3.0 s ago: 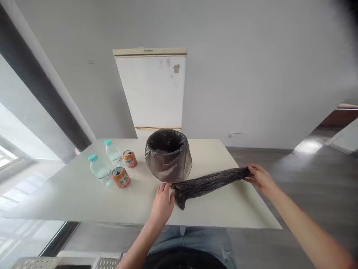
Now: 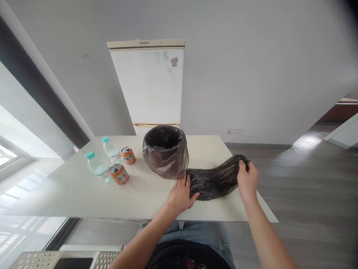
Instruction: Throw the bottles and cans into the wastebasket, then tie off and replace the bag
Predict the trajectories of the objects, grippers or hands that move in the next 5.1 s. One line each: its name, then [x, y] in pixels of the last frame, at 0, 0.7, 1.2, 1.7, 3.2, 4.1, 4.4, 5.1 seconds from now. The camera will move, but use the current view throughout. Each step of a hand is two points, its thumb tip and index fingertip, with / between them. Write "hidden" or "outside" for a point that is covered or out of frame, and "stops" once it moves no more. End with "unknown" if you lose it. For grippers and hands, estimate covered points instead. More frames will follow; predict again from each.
folded black trash bag: [215, 182] [204, 183] [199, 186] [197, 198] [193, 188] [194, 189] [193, 189] [200, 186]
left hand: [198, 193]/[189, 175] [185, 195]/[188, 174] [196, 207]/[196, 187] [176, 213]/[191, 205] [195, 201]/[196, 184] [192, 196]/[195, 181] [190, 196]/[189, 179] [190, 198]/[186, 179]

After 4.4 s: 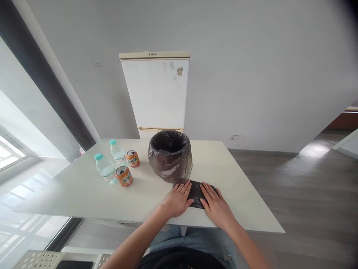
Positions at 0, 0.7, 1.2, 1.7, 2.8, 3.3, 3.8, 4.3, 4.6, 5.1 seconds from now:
folded black trash bag: [196, 194] [204, 191] [209, 190] [210, 192] [213, 189] [202, 186] [205, 189] stops
left hand: [193, 200]/[192, 184] [194, 203]/[190, 183] [194, 204]/[198, 191] [198, 206]/[201, 197] [208, 205]/[212, 195] [206, 203]/[207, 199] [196, 186]/[200, 186] [195, 190]/[198, 187] [194, 190]/[197, 188] [193, 187]/[198, 183]
right hand: [202, 199]/[200, 185] [217, 196]/[213, 182] [228, 188]/[236, 192] [228, 185]/[232, 186] [231, 183]/[233, 181] [204, 187]/[204, 175] [191, 200]/[194, 180] [204, 190]/[202, 175] [198, 190]/[195, 177] [196, 192]/[195, 178]

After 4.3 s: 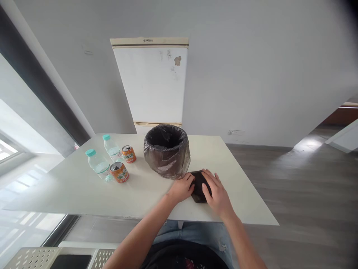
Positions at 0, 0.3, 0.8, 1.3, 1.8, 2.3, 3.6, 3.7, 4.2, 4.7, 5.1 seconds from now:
folded black trash bag: [200, 186] [199, 186] [200, 186] [201, 186] [198, 201] [198, 199] [193, 194] [193, 195] [206, 175] [213, 164] [213, 165]
left hand: [192, 186]/[195, 183] [191, 186]/[195, 184] [191, 183]/[195, 179] [194, 185]/[198, 183] [198, 233]/[199, 206] [193, 208]/[192, 207] [198, 212]/[200, 190] [195, 207]/[197, 188] [190, 201]/[192, 196] [189, 200]/[192, 199] [189, 200]/[191, 199]
right hand: [201, 186]/[199, 171] [195, 186]/[193, 173] [193, 188]/[192, 174] [206, 183]/[202, 178] [207, 225]/[200, 202] [207, 200]/[204, 200] [196, 200]/[194, 184] [196, 200]/[193, 184] [209, 180]/[206, 169] [219, 166]/[216, 157] [212, 170]/[210, 160]

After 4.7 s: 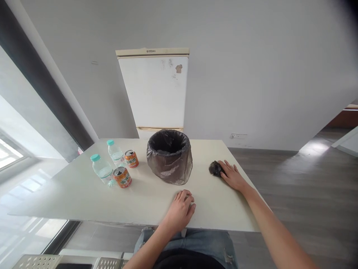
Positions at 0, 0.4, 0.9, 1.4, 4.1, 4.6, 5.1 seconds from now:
wastebasket with black liner: [169, 155] [169, 155] [169, 155] [170, 157] [176, 158] stops
left hand: [192, 205]/[195, 204] [193, 205]/[195, 204] [160, 188]/[160, 187] [156, 174]/[159, 168] [161, 159]/[158, 165] unknown
right hand: [222, 171]/[219, 161] [216, 174]/[212, 164] [218, 170]/[215, 158] [191, 167]/[188, 157] [193, 163]/[191, 165] stops

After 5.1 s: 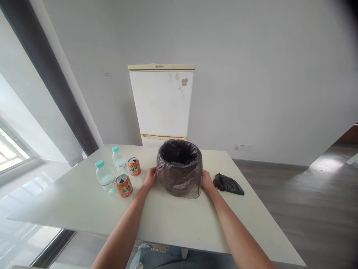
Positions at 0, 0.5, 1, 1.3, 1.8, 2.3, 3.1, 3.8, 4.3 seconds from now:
clear bottle with teal cap: [106, 178] [106, 178] [106, 178] [102, 178] [154, 138] [185, 155] [187, 156] [183, 158] [183, 158]
left hand: [160, 170]/[158, 175] [143, 174]/[147, 178] [107, 165]/[95, 158] [102, 167]/[93, 160] [146, 127]/[136, 114] [188, 151]/[189, 142] [187, 162]/[189, 151] [135, 129]/[135, 129] [119, 151]/[118, 147]

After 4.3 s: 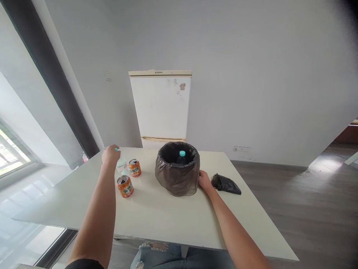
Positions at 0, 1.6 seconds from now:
clear bottle with teal cap: [121, 161] [185, 160]
left hand: [121, 153]/[120, 149] [184, 160]/[188, 156]

